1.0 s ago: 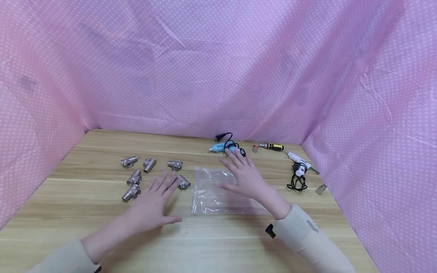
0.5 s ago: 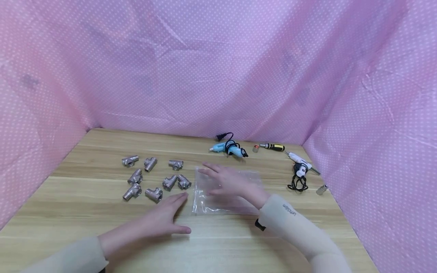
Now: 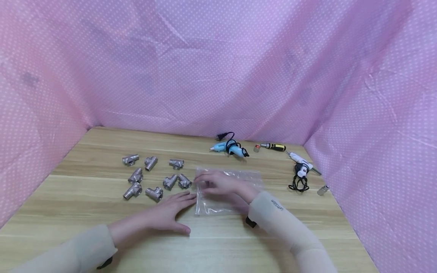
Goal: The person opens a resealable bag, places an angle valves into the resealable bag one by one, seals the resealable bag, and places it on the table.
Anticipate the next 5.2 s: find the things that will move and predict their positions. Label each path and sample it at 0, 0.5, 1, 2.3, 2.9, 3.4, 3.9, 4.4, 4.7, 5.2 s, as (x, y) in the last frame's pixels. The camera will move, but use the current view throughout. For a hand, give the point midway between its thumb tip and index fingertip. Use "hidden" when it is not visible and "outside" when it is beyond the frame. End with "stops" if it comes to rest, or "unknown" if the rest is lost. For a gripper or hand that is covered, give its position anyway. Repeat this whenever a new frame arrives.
metal angle valve: (154, 194) (154, 194) (154, 194) (154, 194) (154, 194) (155, 197) (156, 199) (157, 197) (163, 186) (188, 176)
left hand: (191, 216) (191, 217) (201, 216) (201, 200) (201, 196) (184, 190) (155, 197) (153, 198) (161, 188) (185, 177)
right hand: (195, 189) (205, 190) (219, 192) (225, 181) (222, 179) (217, 178) (217, 178) (219, 177) (218, 174) (217, 173)

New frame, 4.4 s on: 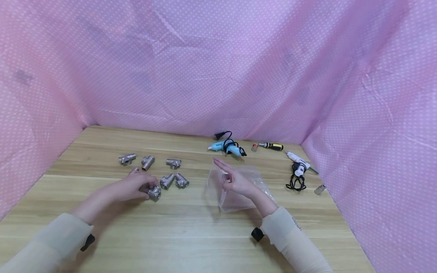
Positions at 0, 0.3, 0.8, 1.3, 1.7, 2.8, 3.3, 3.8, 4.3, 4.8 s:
clear resealable plastic bag: (234, 188) (233, 187) (231, 186) (233, 188) (231, 190) (226, 185) (225, 187) stops
metal angle valve: (154, 193) (160, 183) (185, 172) (205, 178) (204, 180) (225, 189) (225, 189) hidden hidden hidden
metal angle valve: (129, 188) (129, 188) (129, 188) (129, 188) (129, 188) (129, 188) (129, 188) (131, 190) (139, 183) (168, 179)
left hand: (150, 194) (157, 185) (182, 174) (204, 179) (202, 182) (159, 176) (128, 189) (128, 192) (136, 186) (166, 181)
right hand: (216, 174) (216, 172) (214, 170) (212, 170) (212, 172) (214, 170) (212, 171) (207, 174) stops

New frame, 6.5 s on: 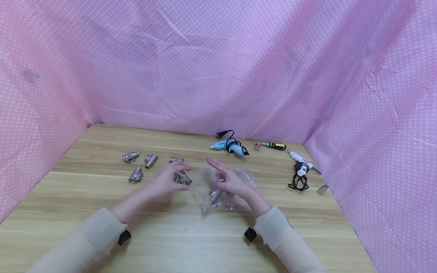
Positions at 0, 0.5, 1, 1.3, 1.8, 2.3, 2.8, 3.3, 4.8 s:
metal angle valve: (169, 179) (169, 179) (170, 180) (169, 178) (178, 171) (199, 179) (207, 191) (210, 194) (210, 194)
left hand: (189, 179) (171, 179) (169, 180) (169, 179) (178, 173) (198, 181) (202, 185) (188, 175) (179, 180)

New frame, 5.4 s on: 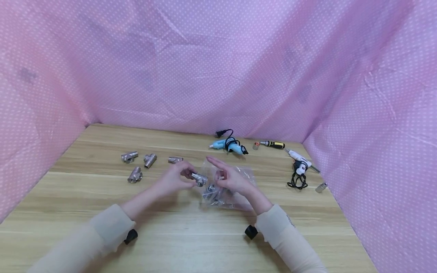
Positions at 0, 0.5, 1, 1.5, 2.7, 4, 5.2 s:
metal angle valve: (199, 179) (207, 182) (207, 187) (207, 187) hidden hidden hidden
metal angle valve: (135, 175) (135, 175) (135, 175) hidden (136, 175) (184, 176) (204, 192)
left hand: (194, 180) (201, 181) (198, 180) (172, 172) (133, 175) (181, 177) (198, 194)

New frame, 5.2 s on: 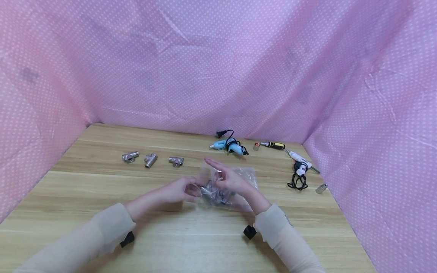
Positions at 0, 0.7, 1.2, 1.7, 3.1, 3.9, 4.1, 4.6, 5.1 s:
metal angle valve: (150, 160) (150, 160) (150, 160) (150, 160) (179, 167) (203, 182) (205, 183) (206, 182) (209, 181)
left hand: (199, 194) (182, 172) (161, 160) (149, 162) (177, 169) (202, 184) stops

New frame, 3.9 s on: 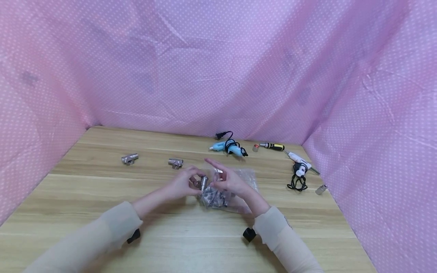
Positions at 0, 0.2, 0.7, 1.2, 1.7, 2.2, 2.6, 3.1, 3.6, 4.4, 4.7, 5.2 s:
metal angle valve: (175, 163) (175, 163) (175, 163) (175, 163) (175, 163) (175, 163) (176, 163) (175, 163) (178, 162) (201, 182) (207, 186) (211, 189)
left hand: (201, 186) (201, 186) (200, 187) (201, 189) (177, 165) (171, 161) (170, 162) (169, 162) (171, 161) (194, 182) (202, 188) (205, 189)

